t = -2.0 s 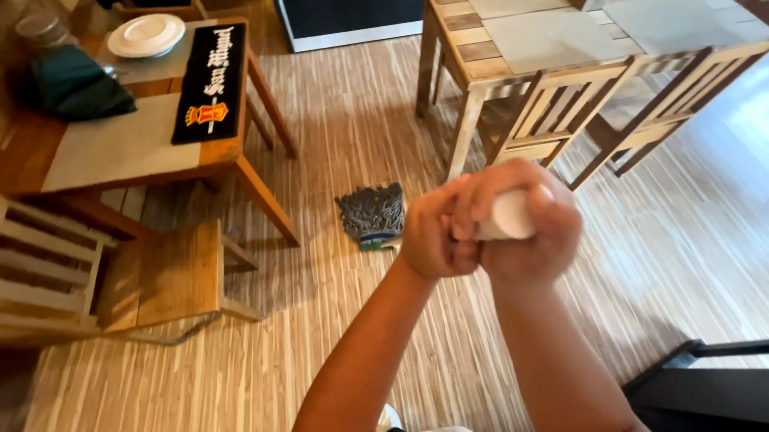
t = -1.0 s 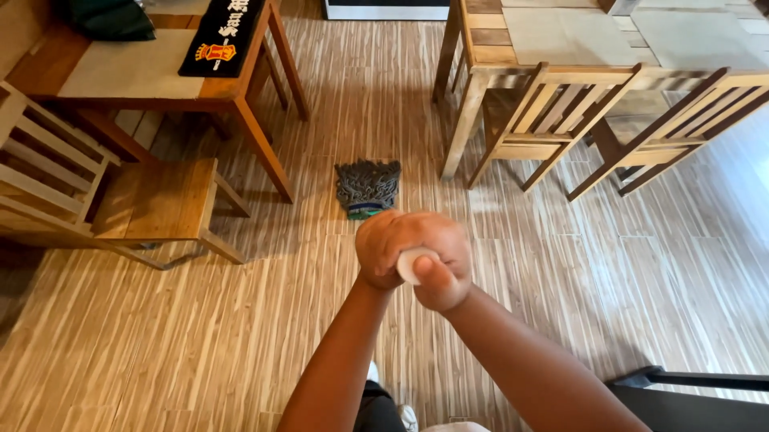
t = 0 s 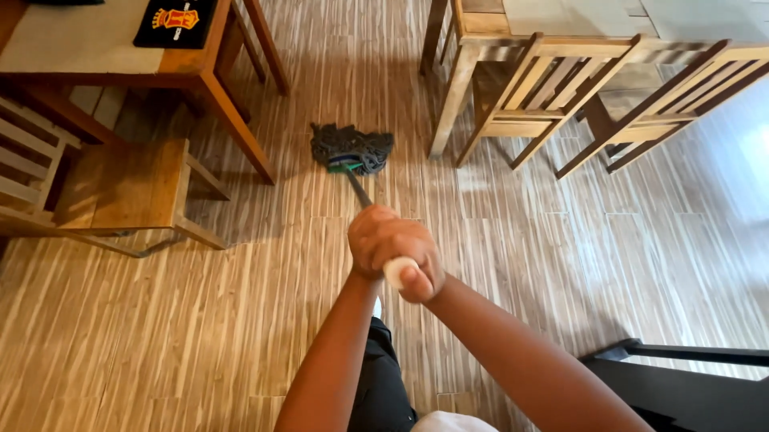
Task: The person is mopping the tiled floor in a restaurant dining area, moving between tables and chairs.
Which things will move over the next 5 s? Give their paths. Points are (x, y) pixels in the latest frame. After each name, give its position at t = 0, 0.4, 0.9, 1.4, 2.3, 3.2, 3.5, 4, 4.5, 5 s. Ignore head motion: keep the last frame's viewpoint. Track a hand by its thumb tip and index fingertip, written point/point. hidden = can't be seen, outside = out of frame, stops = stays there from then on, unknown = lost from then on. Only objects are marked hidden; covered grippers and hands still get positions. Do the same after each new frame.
grey string mop with white grip: (353, 178) (335, 129) (281, 36) outside outside outside outside outside outside outside
left hand: (406, 234)/(399, 230) (382, 165)/(374, 166) (305, 95)/(306, 93) (263, 58)/(274, 59) outside outside outside outside outside outside
right hand: (404, 268)/(383, 270) (367, 171)/(353, 182) (258, 65)/(262, 82) outside/(224, 18) outside outside outside outside outside outside

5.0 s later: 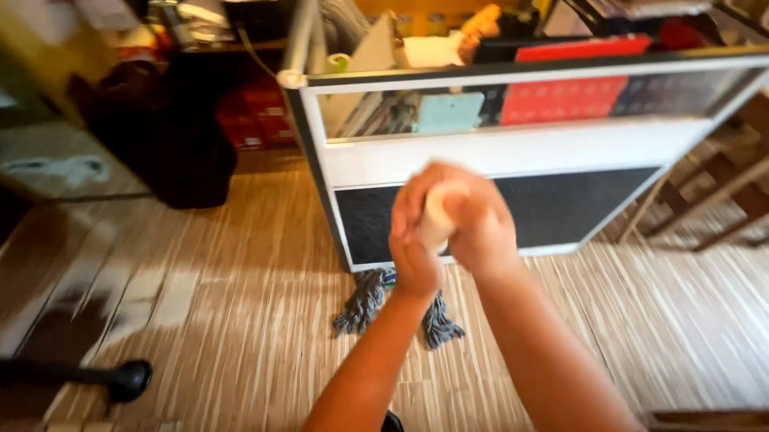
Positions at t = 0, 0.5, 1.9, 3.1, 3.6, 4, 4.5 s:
grey string mop with white grip: (377, 286) (386, 252) (299, 169) (261, 145) (171, 185) (155, 202) (287, 183)
left hand: (413, 227)/(430, 193) (387, 175)/(421, 165) (301, 256)/(387, 253) (247, 203)/(277, 244) (139, 248)/(169, 298) (123, 261)/(156, 306) (249, 253)/(282, 290)
right hand: (458, 202)/(423, 219) (426, 92)/(394, 133) (307, 221)/(302, 236) (105, 109)/(162, 150) outside/(5, 206) outside (67, 170)/(143, 184)

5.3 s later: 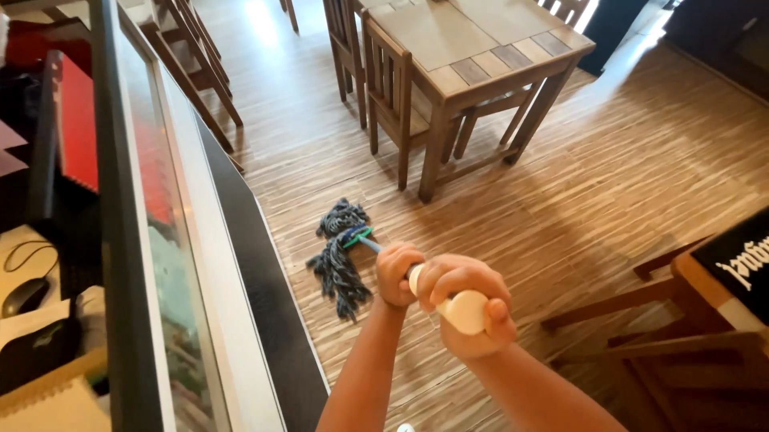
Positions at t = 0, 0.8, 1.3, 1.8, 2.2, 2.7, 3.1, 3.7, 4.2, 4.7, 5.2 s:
grey string mop with white grip: (364, 240) (387, 144) (353, 83) (293, 36) outside outside outside outside outside outside outside
left hand: (413, 285)/(420, 263) (412, 194)/(415, 194) (366, 130)/(374, 138) (304, 83)/(321, 95) (278, 32)/(297, 49) (268, 1)/(276, 21) outside outside outside stops
right hand: (499, 307)/(439, 305) (491, 181)/(453, 197) (417, 117)/(392, 131) (326, 48)/(313, 58) outside outside outside outside outside outside outside

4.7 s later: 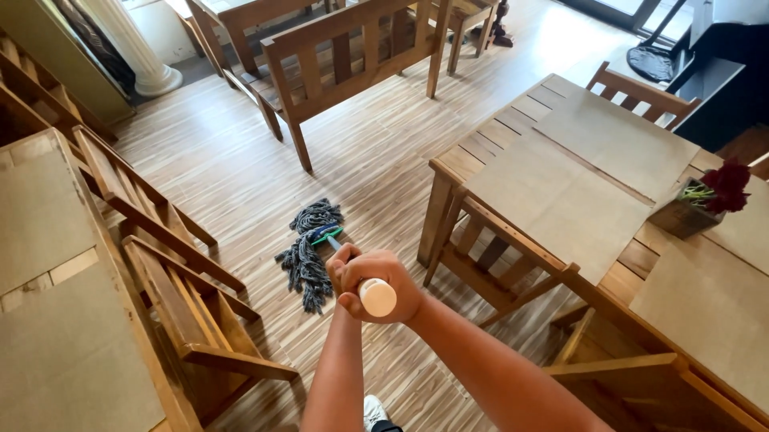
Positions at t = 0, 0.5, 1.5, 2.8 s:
grey string mop with white grip: (329, 238) (329, 237) (328, 236) (289, 195)
left hand: (342, 256)/(360, 260) (334, 256)/(356, 261) (334, 253)/(355, 259) (291, 200)/(279, 179)
right hand: (338, 301)/(356, 293) (329, 297)/(350, 291) (325, 298)/(344, 288) (316, 164)/(307, 136)

